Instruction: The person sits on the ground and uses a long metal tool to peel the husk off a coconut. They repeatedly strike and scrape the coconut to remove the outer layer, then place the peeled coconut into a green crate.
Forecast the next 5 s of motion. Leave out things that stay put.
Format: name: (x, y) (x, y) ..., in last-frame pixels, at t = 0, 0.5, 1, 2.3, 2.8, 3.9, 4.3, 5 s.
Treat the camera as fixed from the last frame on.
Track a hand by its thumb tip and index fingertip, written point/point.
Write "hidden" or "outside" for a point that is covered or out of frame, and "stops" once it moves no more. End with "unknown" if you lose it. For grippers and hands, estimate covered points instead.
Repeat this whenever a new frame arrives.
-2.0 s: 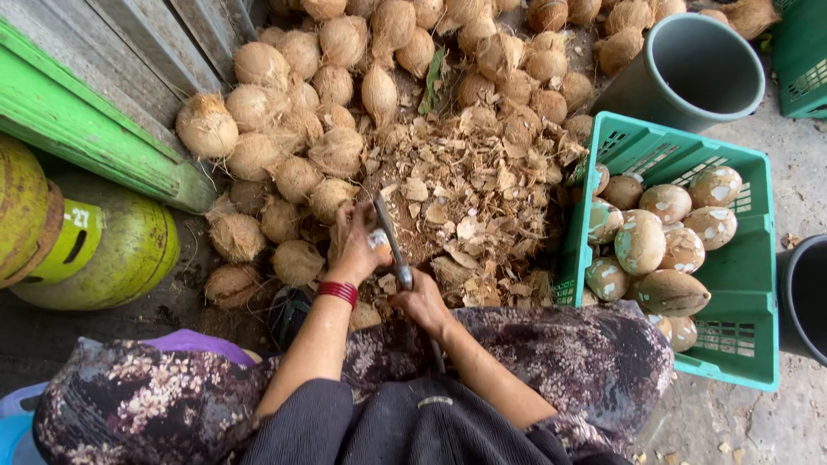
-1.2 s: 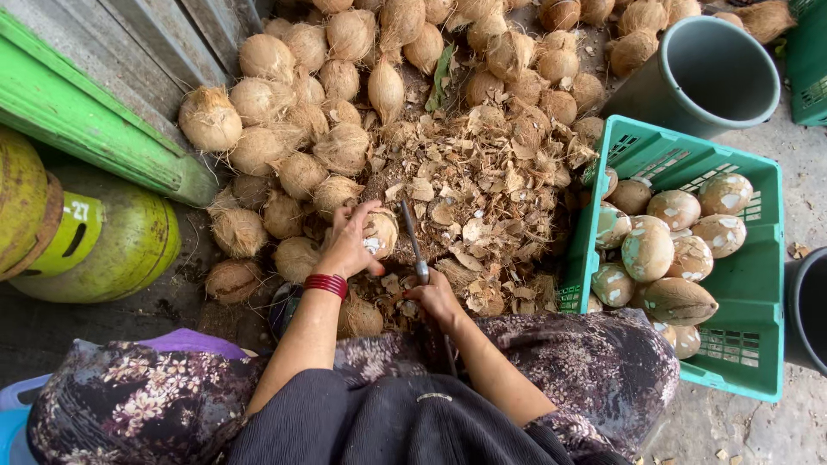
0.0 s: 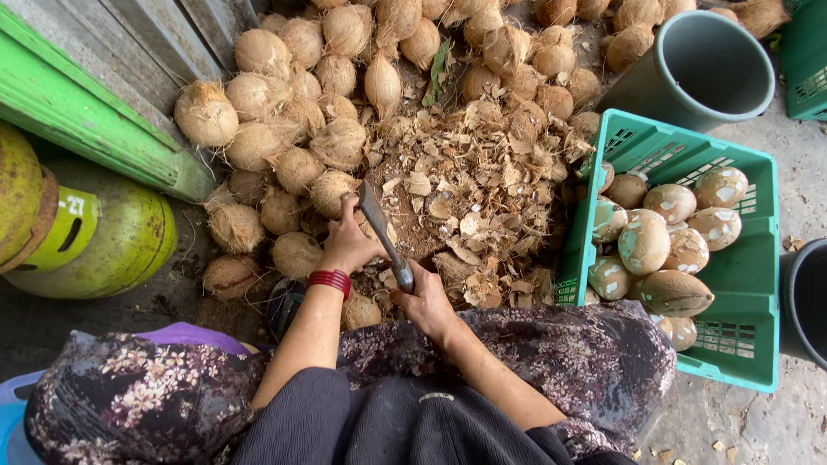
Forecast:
partly shelled coconut with white patches: (370, 232) (370, 236) (373, 235) (377, 221) (382, 226) (385, 228) (387, 234) (373, 224)
metal machete with wooden handle: (397, 261) (398, 265) (422, 260) (398, 256) (401, 259) (419, 255) (420, 260) (428, 257)
left hand: (395, 253)/(363, 207) (398, 241)/(367, 212) (390, 262)/(361, 208) (394, 229)/(378, 215) (404, 231)/(366, 203) (390, 261)/(382, 205) (395, 264)/(387, 209) (396, 251)/(362, 202)
right hand: (396, 298)/(403, 287) (402, 301)/(401, 291) (413, 296)/(417, 290) (412, 290)/(406, 279) (423, 288)/(418, 279) (413, 293)/(414, 285) (411, 290)/(415, 285) (421, 294)/(423, 288)

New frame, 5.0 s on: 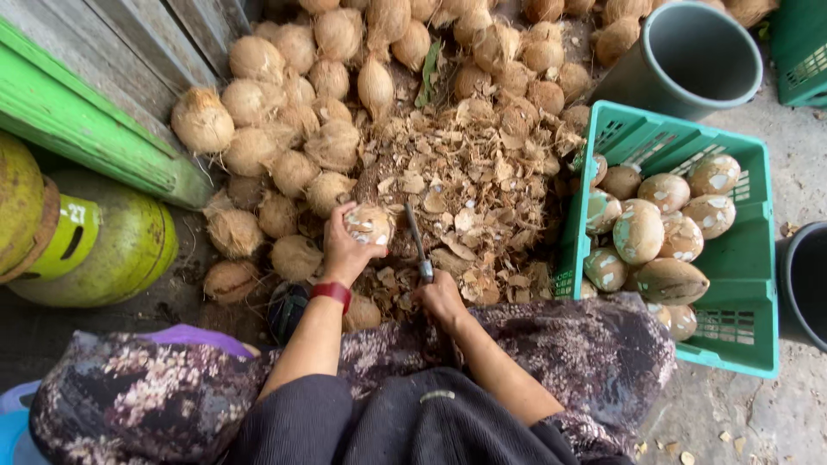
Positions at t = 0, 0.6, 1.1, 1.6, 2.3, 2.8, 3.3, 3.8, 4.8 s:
left hand: (390, 253)/(355, 206) (391, 256)/(372, 209) (392, 265)/(375, 209) (392, 263)/(376, 219) (387, 265)/(362, 207) (389, 250)/(358, 213) (389, 259)/(363, 209) (382, 267)/(370, 212) (382, 266)/(373, 217)
right hand: (417, 296)/(419, 289) (398, 293)/(399, 287) (403, 290)/(409, 288) (409, 294)/(416, 287) (401, 296)/(408, 290) (405, 295)/(408, 291) (411, 285)/(416, 282) (408, 290)/(413, 286) (406, 291)/(405, 281)

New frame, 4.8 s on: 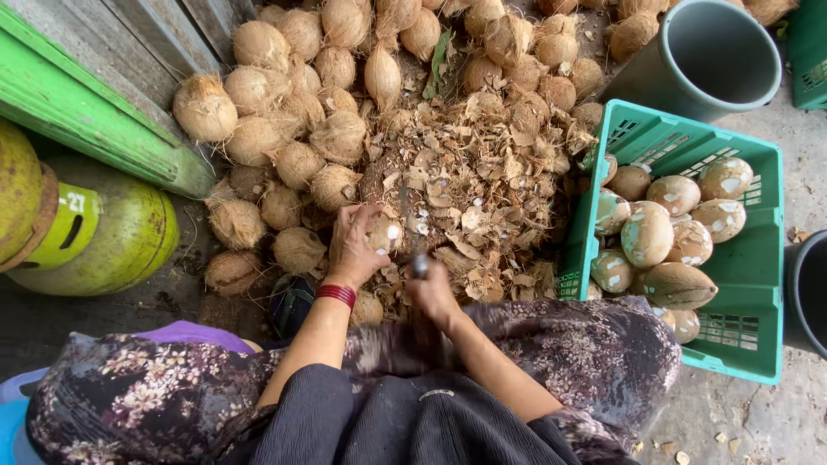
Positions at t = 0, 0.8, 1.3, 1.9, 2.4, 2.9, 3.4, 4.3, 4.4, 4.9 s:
metal machete with wooden handle: (419, 256) (422, 251) (439, 229) (424, 252) (423, 259) (423, 254) (422, 256) (425, 249) (412, 256) (404, 263)
left hand: (385, 260)/(378, 211) (395, 259)/(373, 208) (382, 258)/(379, 207) (396, 261)/(385, 207) (394, 267)/(388, 210) (399, 269)/(386, 213) (387, 262)/(376, 210) (391, 260)/(370, 203) (400, 256)/(374, 207) (403, 253)/(371, 200)
right hand: (410, 287)/(409, 277) (410, 277)/(416, 277) (415, 271)/(429, 277) (415, 292)/(424, 281) (411, 299)/(417, 291) (410, 294)/(414, 291) (408, 295)/(411, 294) (418, 285)/(417, 275) (408, 295)/(408, 280) (410, 293)/(406, 282)

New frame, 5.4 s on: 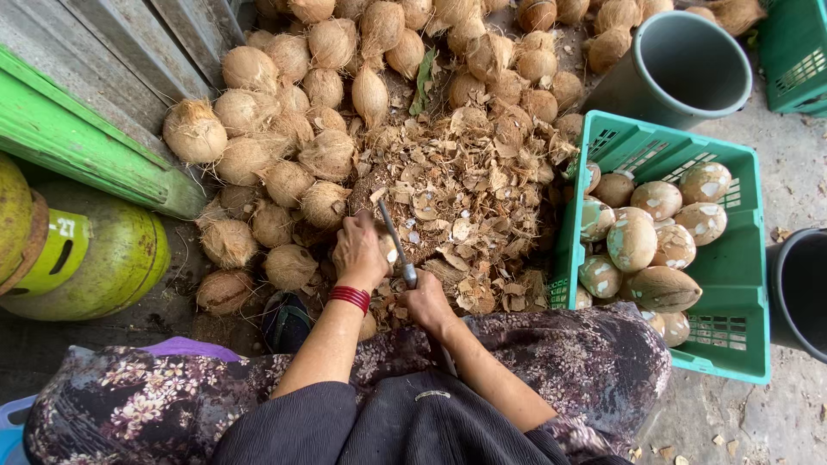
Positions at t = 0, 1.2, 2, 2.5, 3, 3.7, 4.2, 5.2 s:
partly shelled coconut with white patches: (372, 248) (381, 236) (362, 238) (365, 236) (366, 245) (367, 245) (369, 251) (366, 229)
left hand: (383, 249)/(369, 224) (396, 268)/(375, 215) (382, 262)/(345, 211) (383, 261)/(357, 218) (380, 271)/(366, 219) (376, 268)/(363, 223) (369, 263)/(371, 226) (384, 256)/(355, 207)
right hand: (407, 295)/(398, 284) (411, 298)/(408, 296) (416, 293)/(417, 291) (399, 307)/(401, 302) (403, 299)/(401, 292) (400, 302)/(403, 293) (399, 306)/(399, 296) (399, 286)/(398, 277)

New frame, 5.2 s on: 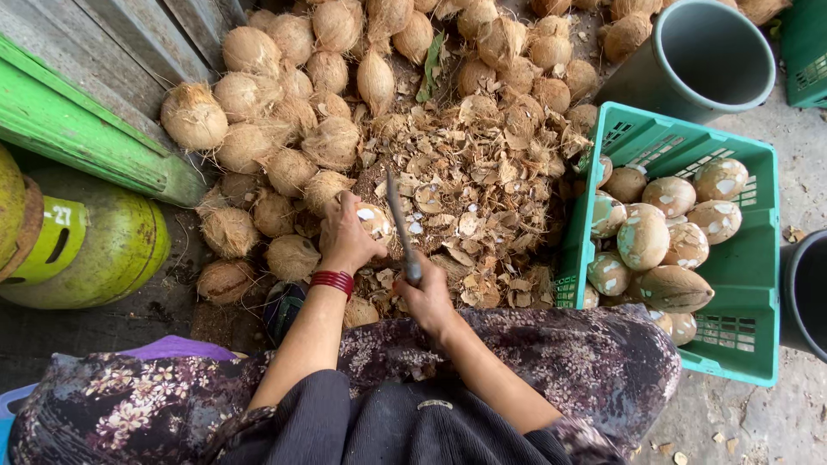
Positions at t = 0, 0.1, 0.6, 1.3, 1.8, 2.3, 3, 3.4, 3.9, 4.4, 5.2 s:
partly shelled coconut with white patches: (368, 226) (370, 235) (369, 232) (366, 233) (363, 232) (372, 232) (365, 234) (343, 240) (347, 234) (357, 229) (356, 223)
metal machete with wooden handle: (408, 254) (404, 257) (405, 260) (409, 255) (408, 260) (410, 258) (411, 260) (402, 256) (388, 257) (385, 259) (390, 250)
left hand: (386, 255)/(357, 203) (387, 254)/(362, 203) (383, 256)/(359, 199) (380, 260)/(356, 205) (379, 260)/(355, 206) (384, 259)/(370, 203) (376, 258)/(365, 214) (360, 269)/(331, 213) (373, 257)/(344, 194) (378, 236)/(351, 209) (375, 257)/(346, 196)
right hand: (401, 286)/(400, 277) (391, 292)/(399, 286) (400, 294)/(402, 290) (398, 289)/(406, 285) (396, 294)/(402, 288) (394, 297)/(400, 293) (400, 297)/(407, 294) (406, 294)/(406, 288) (402, 290)/(395, 277) stops

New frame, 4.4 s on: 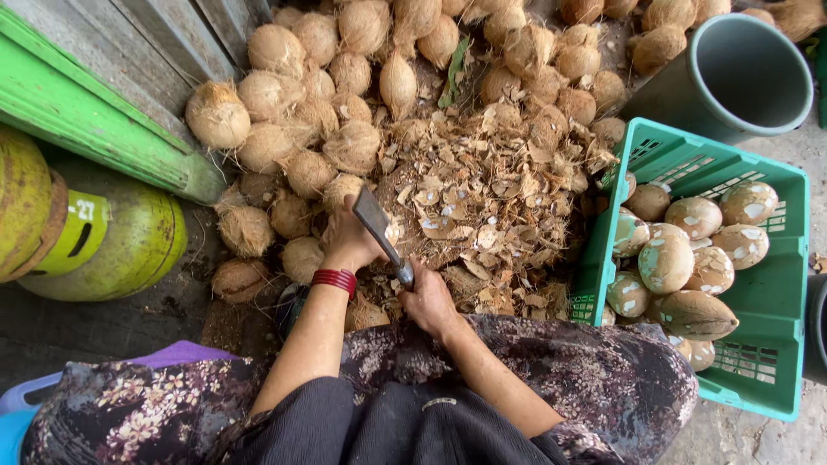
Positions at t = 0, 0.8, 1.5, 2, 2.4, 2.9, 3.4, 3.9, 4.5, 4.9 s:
partly shelled coconut with white patches: (371, 230) (371, 224) (371, 230) (372, 227) (397, 232) (380, 236) (378, 238) (382, 236) (384, 235) (369, 240)
metal machete with wooden handle: (398, 262) (404, 253) (418, 255) (405, 252) (436, 260) (427, 264) (430, 253) (440, 241) (426, 264) (429, 261)
left hand: (392, 238)/(366, 209) (388, 259)/(361, 195) (382, 265)/(368, 190) (384, 264)/(371, 200) (408, 262)/(367, 218) (396, 262)/(375, 208) (379, 265)/(382, 214) (376, 258)/(381, 209) (375, 253)/(384, 207) (390, 268)/(363, 208)
right hand: (412, 294)/(406, 278) (409, 291)/(409, 281) (410, 297)/(415, 286) (406, 291)/(410, 284) (423, 300)/(429, 293) (416, 301)/(420, 297) (413, 286)/(421, 288) (424, 284)/(432, 284) (409, 297)/(413, 287) (418, 303)/(425, 300)

